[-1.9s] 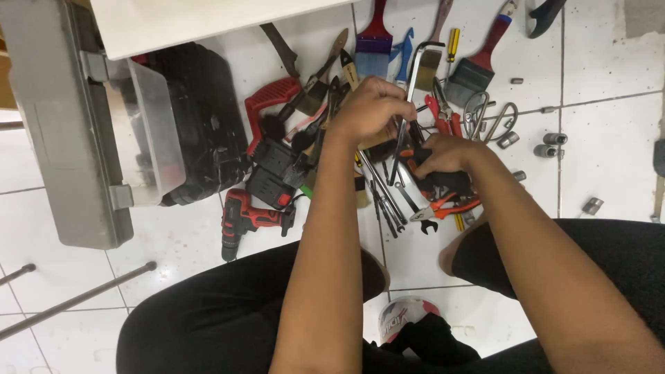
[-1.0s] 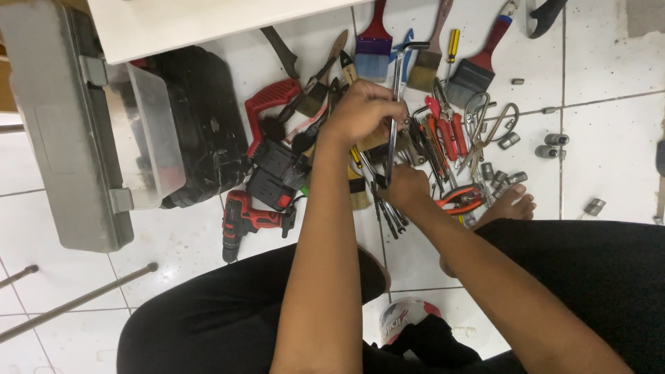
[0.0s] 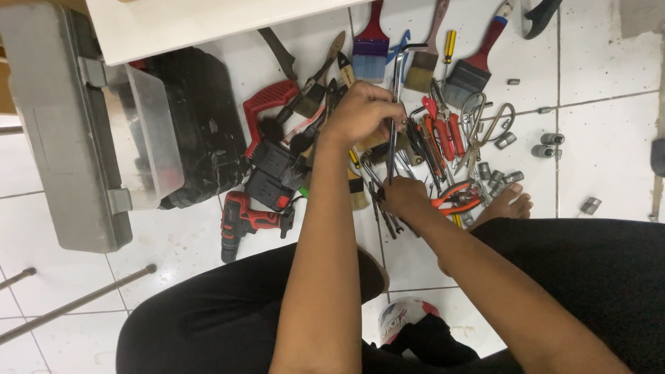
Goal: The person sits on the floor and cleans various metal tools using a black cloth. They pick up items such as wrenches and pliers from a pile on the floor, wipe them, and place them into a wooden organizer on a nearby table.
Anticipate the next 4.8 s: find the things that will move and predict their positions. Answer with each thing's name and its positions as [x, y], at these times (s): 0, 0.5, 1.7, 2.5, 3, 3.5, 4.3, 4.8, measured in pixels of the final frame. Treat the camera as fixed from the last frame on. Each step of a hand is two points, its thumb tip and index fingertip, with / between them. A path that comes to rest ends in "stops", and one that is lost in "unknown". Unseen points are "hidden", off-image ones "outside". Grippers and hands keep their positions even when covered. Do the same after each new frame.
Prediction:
black cloth: [381, 193] [389, 180] [419, 199] [393, 185] [392, 187] [378, 184] [406, 126] [382, 141]
chrome L-shaped wrench with hex keys: [395, 112] [393, 114] [396, 115] [394, 116] [387, 122] [373, 117] [336, 109] [333, 109]
left hand: [407, 117]/[401, 122] [406, 117]/[400, 120] [409, 117]/[402, 123] [409, 117]/[402, 123] [394, 125]/[386, 129] [379, 116]/[369, 124] [358, 124]/[356, 124] [340, 126]/[348, 139]
right hand: [387, 198]/[395, 201] [397, 184]/[397, 187] [408, 190]/[410, 186] [402, 187]/[401, 191] [402, 195]/[402, 199] [381, 192]/[384, 193] [395, 147]/[414, 135] [367, 165]/[394, 134]

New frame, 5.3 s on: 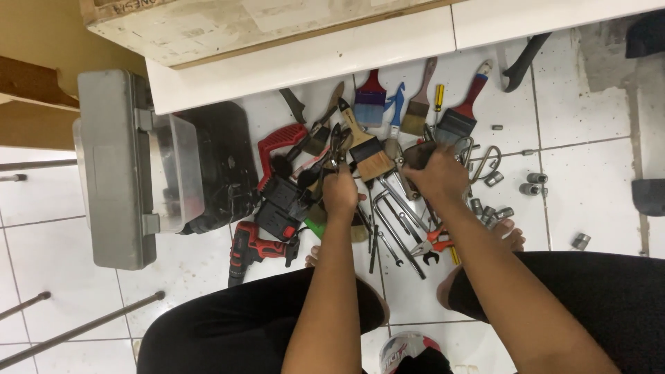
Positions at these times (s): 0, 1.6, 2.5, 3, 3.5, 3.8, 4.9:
black cloth: [419, 157] hidden [436, 138] [332, 224] [342, 220] [364, 187] [389, 156]
chrome L-shaped wrench with hex keys: [337, 154] [329, 140] [323, 141] [315, 138] [328, 142] [287, 132] [273, 129]
wide yellow-handled paintbrush: [359, 225] [360, 206] [424, 185] [417, 184] stops
left hand: [344, 167]/[353, 178] [373, 142]/[381, 154] [379, 137]/[375, 164] [367, 137]/[383, 152] [379, 146]/[388, 148] [322, 133]/[336, 143] [293, 124]/[309, 146]
right hand: [401, 172]/[440, 157] [395, 165]/[401, 165] [415, 152]/[444, 143] [327, 240]/[342, 243] [348, 236]/[357, 233] [363, 202]/[368, 191] [376, 173]/[381, 167]

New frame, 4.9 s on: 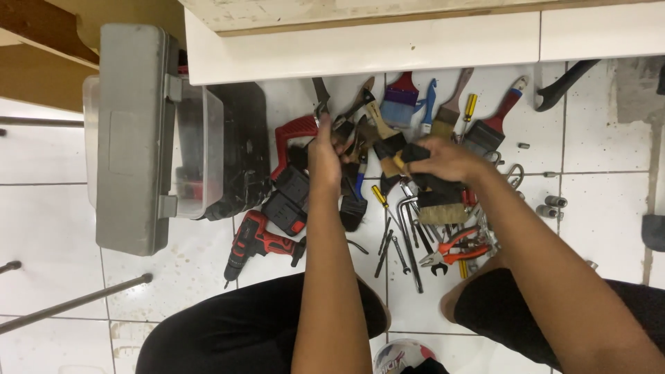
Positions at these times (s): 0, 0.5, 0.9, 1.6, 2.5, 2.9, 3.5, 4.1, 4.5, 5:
black cloth: [421, 162] [393, 161] [453, 154] [495, 143] [498, 172] [509, 208] [506, 199] [497, 141] [479, 147] [516, 195]
chrome L-shaped wrench with hex keys: [321, 119] [346, 182] [365, 167] hidden [446, 210] [446, 210] [446, 210] hidden hidden hidden
orange and black hex key holder: hidden hidden hidden [395, 174] [395, 174] [395, 174] [395, 174] [391, 166] [402, 165] [458, 152]
wide yellow-handled paintbrush: [441, 198] [441, 198] [441, 198] [442, 182] [354, 177] [356, 203] stops
wide wooden paintbrush with black tip: [388, 141] [388, 141] [429, 145] [463, 146] [482, 146] stops
orange-handled pliers: [453, 250] [453, 250] [453, 250] [453, 250] [453, 250] [465, 247] [450, 229] [422, 224] stops
narrow yellow-handled paintbrush: [400, 163] [380, 227] stops
left hand: [328, 116]/[339, 141] [347, 155]/[347, 158] [371, 178]/[369, 183] [479, 201]/[419, 175] [365, 186]/[326, 179] [458, 239]/[451, 228] [452, 250]/[450, 215] [396, 187]/[399, 157] [408, 173]/[408, 149] [469, 171]/[471, 125]
right hand: [406, 179]/[411, 172] [382, 172]/[409, 141] [433, 179]/[445, 165] [481, 156]/[497, 148] [470, 165]/[477, 169] [494, 214]/[501, 204] [491, 193]/[504, 188] [490, 143]/[494, 146] [472, 148]/[476, 157] [487, 187]/[481, 181]

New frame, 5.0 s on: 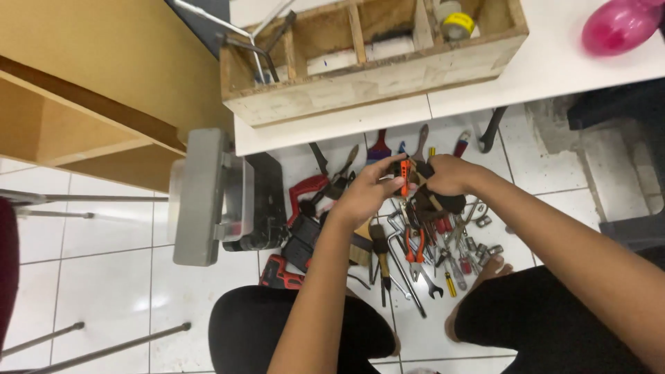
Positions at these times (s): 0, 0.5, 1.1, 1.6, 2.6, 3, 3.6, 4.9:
black cloth: [447, 197] [401, 181] [416, 169] [415, 172] [411, 186] [422, 194] [430, 172] [425, 198]
orange and black hex key holder: [402, 175] [388, 188] [401, 192] [398, 190] [386, 180] [390, 183] [404, 174] [380, 182]
left hand: [404, 181]/[404, 157] [401, 195]/[394, 157] [411, 196]/[404, 163] [391, 182]/[402, 160] [371, 177]/[374, 155] [379, 176]/[383, 154] [423, 195]/[400, 164] [370, 173]/[384, 174]
right hand: [425, 193]/[426, 193] [397, 184]/[388, 157] [409, 171]/[402, 151] [407, 175]/[401, 156] [405, 174]/[391, 165] [409, 177]/[395, 179] [410, 177]/[411, 168] [403, 214]/[406, 195]

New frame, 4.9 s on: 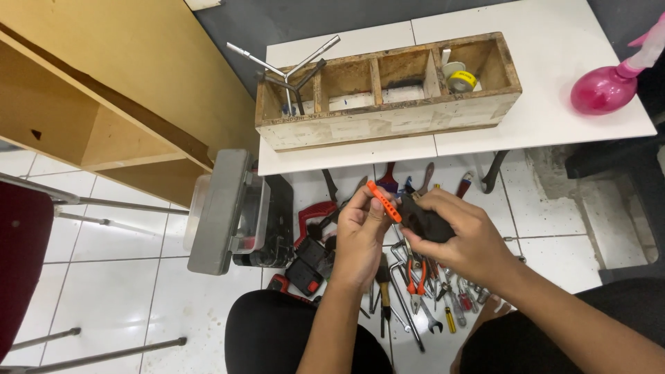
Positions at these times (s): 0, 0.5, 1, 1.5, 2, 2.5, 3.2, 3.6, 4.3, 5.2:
black cloth: [426, 220] [435, 214] [430, 211] [435, 186] [445, 186] [450, 184] [448, 183] [430, 149] [440, 151] [440, 151]
long chrome L-shaped socket wrench: [406, 310] [406, 310] [406, 310] [406, 310] [406, 310] [406, 310] [406, 310] [406, 310] [406, 310] [394, 252]
orange and black hex key holder: [387, 205] [369, 205] [367, 191] [388, 183] [375, 152] [375, 145] [369, 144] [374, 147] stops
left hand: [379, 194]/[391, 197] [362, 201]/[363, 195] [363, 196]/[372, 178] [395, 191]/[394, 179] [377, 155]/[371, 147] [357, 159]/[372, 137] [373, 170]/[366, 148] [403, 218]/[405, 214] [395, 277]/[397, 260] [390, 236]/[388, 231]
right hand: [406, 233]/[410, 216] [412, 218]/[419, 202] [407, 221]/[413, 204] [412, 191]/[421, 178] [421, 187]/[431, 179] [430, 185]/[436, 172] [448, 189]/[439, 161] [441, 162]/[430, 144] [415, 282]/[417, 282] [397, 261]/[402, 271]

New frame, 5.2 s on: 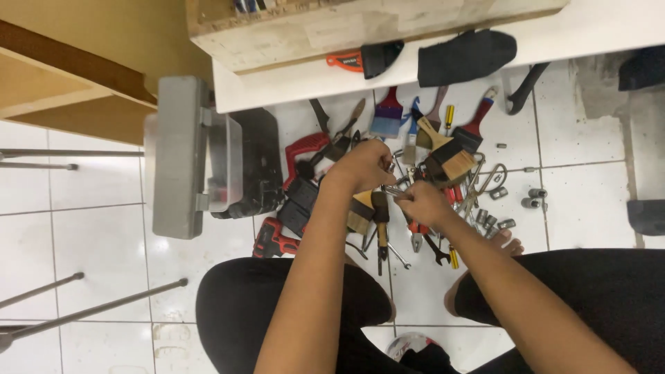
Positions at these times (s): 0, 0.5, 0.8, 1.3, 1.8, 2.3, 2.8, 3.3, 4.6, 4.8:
black cloth: [465, 57] [465, 57] [454, 65] [480, 48] [412, 118] [421, 111] [457, 88] [485, 60] [391, 259] [409, 279]
long chrome L-shaped socket wrench: [395, 192] [443, 173] [396, 176] [388, 141] [407, 153] [427, 138] [446, 159] [472, 184] [357, 277] [316, 277]
left hand: [391, 178]/[388, 172] [430, 206]/[416, 196] [384, 190]/[377, 190] [361, 157]/[359, 190] [386, 149]/[389, 192] [416, 149]/[412, 190] [441, 163]/[434, 195] [451, 172]/[437, 221] [241, 153]/[280, 180] [165, 170]/[202, 203]
right hand: [398, 203]/[404, 213] [424, 198]/[428, 189] [476, 79]/[457, 41] [495, 49]/[506, 30] [415, 137]/[426, 118] [434, 107]/[439, 115] [496, 70]/[504, 56] [547, 26]/[509, 28] [363, 265]/[331, 246] [382, 273]/[332, 268]

